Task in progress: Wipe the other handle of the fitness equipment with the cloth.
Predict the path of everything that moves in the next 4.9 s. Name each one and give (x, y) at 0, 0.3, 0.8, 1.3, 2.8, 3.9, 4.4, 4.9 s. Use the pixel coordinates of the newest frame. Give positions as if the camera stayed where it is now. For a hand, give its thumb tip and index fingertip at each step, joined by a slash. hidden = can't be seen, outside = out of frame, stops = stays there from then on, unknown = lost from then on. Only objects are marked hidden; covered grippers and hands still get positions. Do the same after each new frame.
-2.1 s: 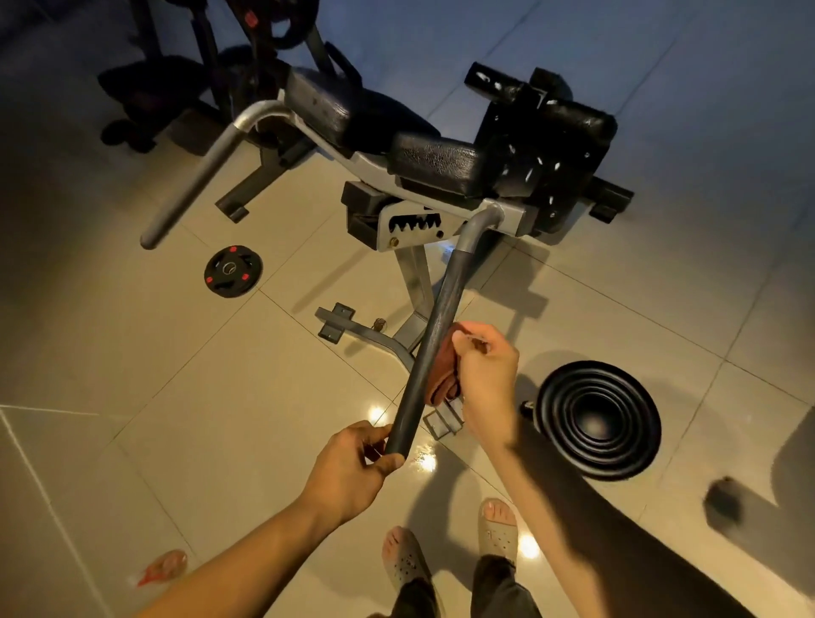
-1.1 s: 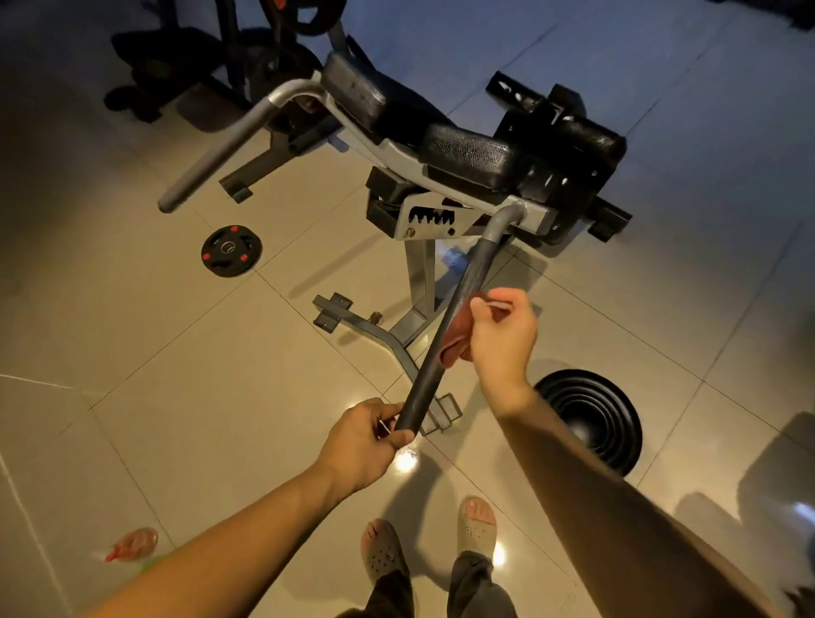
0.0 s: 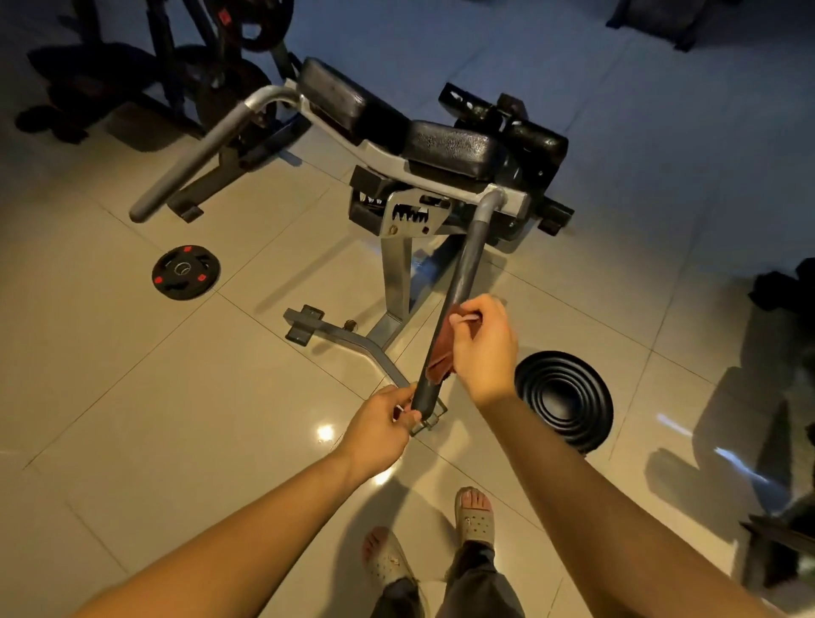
reddish-brown cloth: (444, 347) (432, 391) (450, 332) (471, 306) (461, 219) (482, 235) (447, 326) (469, 293)
left hand: (416, 408)/(430, 390) (403, 409)/(430, 394) (413, 408)/(439, 400) (424, 401)/(434, 407) (465, 237)/(464, 230) (492, 243)/(487, 225) (460, 338)/(456, 323) (475, 310)/(471, 291)
right hand: (458, 315)/(456, 312) (438, 354)/(432, 350) (441, 293)/(442, 287) (457, 273)/(457, 261) (490, 198)/(490, 216) (478, 201)/(482, 218) (480, 207)/(479, 225) (483, 208)/(484, 225)

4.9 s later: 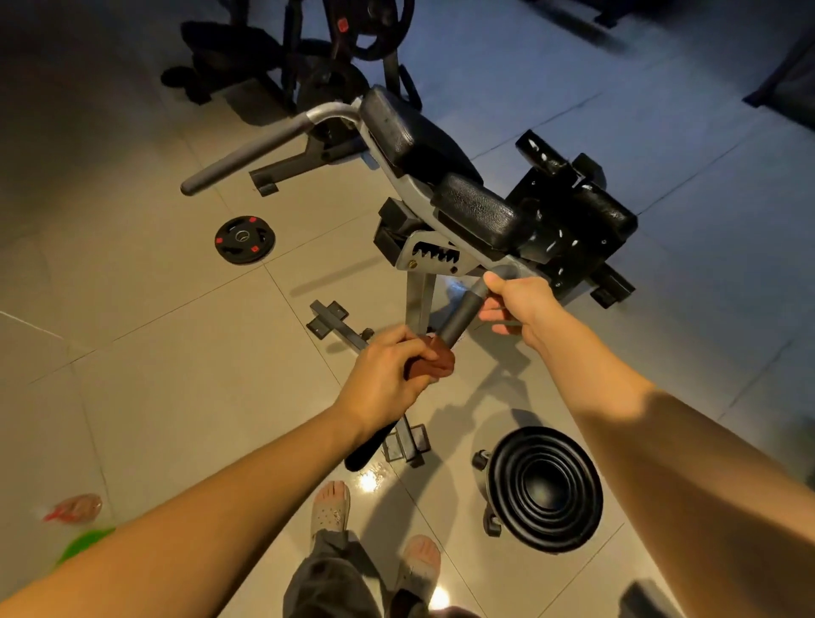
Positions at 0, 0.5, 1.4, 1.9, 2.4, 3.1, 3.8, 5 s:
reddish-brown cloth: (433, 359) (424, 369) (404, 382) (502, 340) (448, 339) (429, 384) (366, 475) (332, 466)
left hand: (434, 378)/(436, 358) (431, 386)/(428, 368) (403, 359)/(413, 358) (398, 368)/(385, 367) (369, 421)/(375, 422) (374, 420)/(360, 430) (343, 454)/(351, 433) (337, 461)/(331, 436)
right hand: (484, 276)/(483, 292) (487, 277)/(486, 295) (448, 354)/(434, 352) (521, 326)/(529, 332) (437, 358)/(435, 345) (439, 379)/(428, 377) (378, 468)/(367, 451) (345, 479)/(342, 465)

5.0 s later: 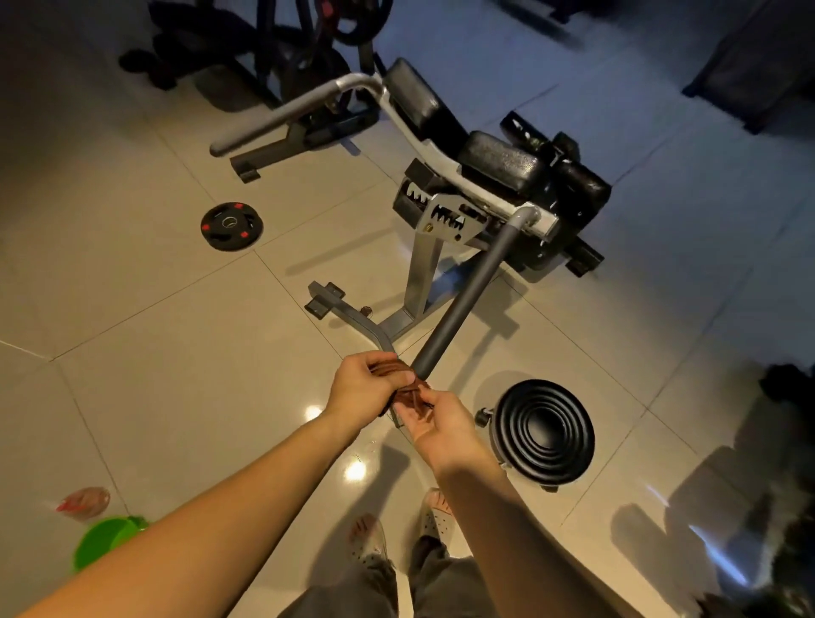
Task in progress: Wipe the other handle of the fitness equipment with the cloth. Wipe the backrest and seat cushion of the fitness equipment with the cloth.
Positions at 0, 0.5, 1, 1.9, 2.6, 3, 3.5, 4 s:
reddish-brown cloth: (404, 385) (471, 354) (593, 267) (645, 200) (558, 190) (556, 209) (563, 210) (551, 198)
left hand: (413, 376)/(401, 359) (477, 329)/(478, 328) (593, 260)/(599, 252) (649, 210)/(659, 198) (556, 221)/(529, 211) (557, 212)/(522, 213) (586, 215)/(541, 211) (583, 230)/(543, 220)
right hand: (415, 396)/(409, 386) (505, 344)/(491, 335) (626, 239)/(607, 243) (641, 191)/(641, 184) (557, 186)/(561, 174) (558, 211)/(561, 202) (568, 203)/(558, 198) (548, 207)/(558, 187)

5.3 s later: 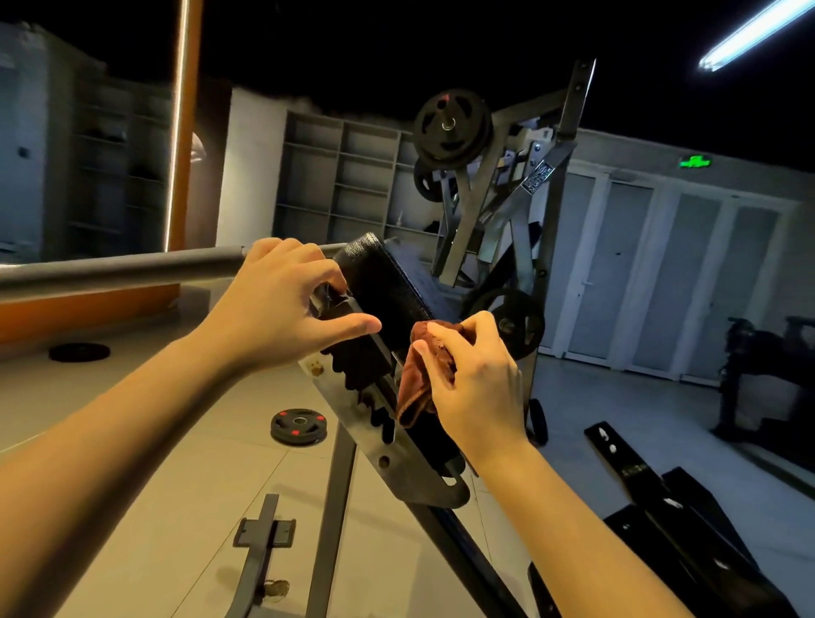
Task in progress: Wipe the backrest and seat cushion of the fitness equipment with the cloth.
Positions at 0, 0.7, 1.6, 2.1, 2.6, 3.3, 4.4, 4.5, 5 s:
reddish-brown cloth: (419, 370) (428, 398) (400, 332) (398, 335) (409, 355) (382, 297) (436, 360) (453, 391) (404, 287)
right hand: (420, 342)/(432, 324) (435, 366)/(438, 345) (404, 338)/(409, 299) (404, 321)/(402, 290) (414, 332)/(411, 309) (391, 289)/(382, 259) (438, 389)/(442, 350) (460, 413)/(458, 377) (396, 311)/(403, 272)

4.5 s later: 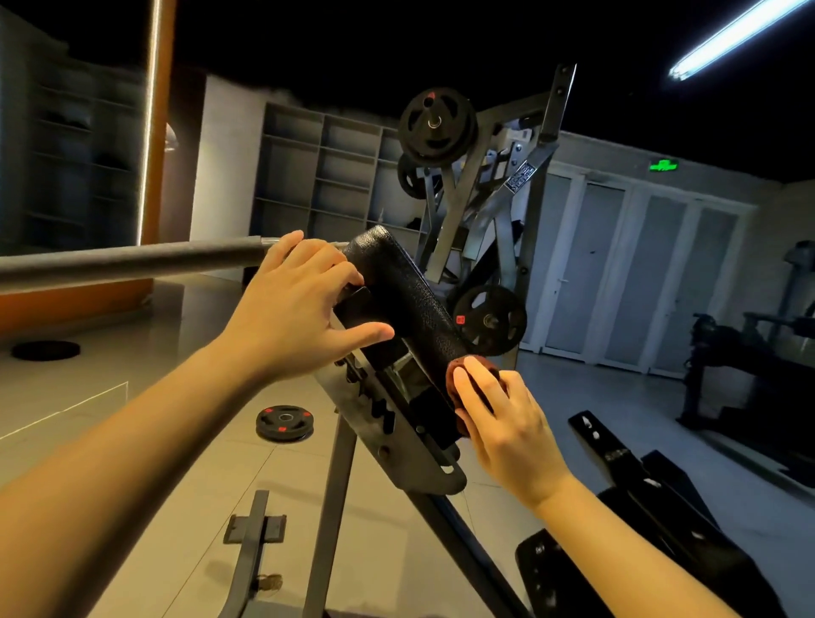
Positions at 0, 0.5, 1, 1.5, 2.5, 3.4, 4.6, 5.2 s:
reddish-brown cloth: (460, 381) (413, 281) (404, 269) (393, 254) (419, 311) (480, 410) (430, 354) (405, 296)
right hand: (467, 401)/(465, 367) (406, 304)/(413, 267) (402, 286)/(404, 255) (384, 254)/(396, 222) (415, 307)/(427, 281) (481, 401)/(489, 375) (432, 348)/(439, 325) (402, 294)/(404, 270)

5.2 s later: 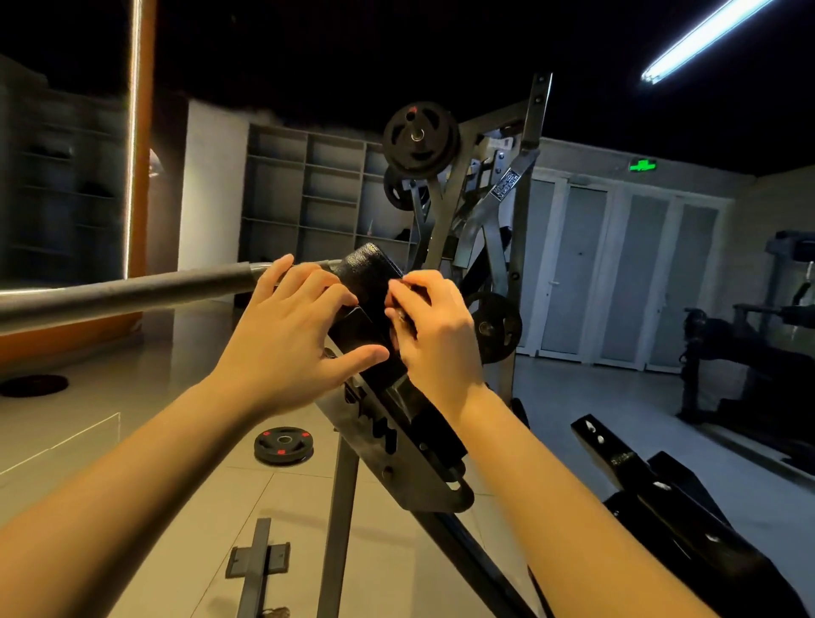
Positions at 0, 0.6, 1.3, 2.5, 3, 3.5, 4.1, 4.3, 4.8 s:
reddish-brown cloth: (400, 312) (423, 338) (411, 337) (478, 314) (411, 317) (411, 327) (437, 372) (494, 457) (462, 448)
right hand: (397, 311)/(397, 286) (423, 331)/(423, 307) (413, 331)/(411, 307) (473, 305)/(507, 268) (429, 332)/(434, 308) (422, 353)/(420, 324) (452, 396)/(446, 384) (507, 476)/(501, 456) (471, 456)/(462, 445)

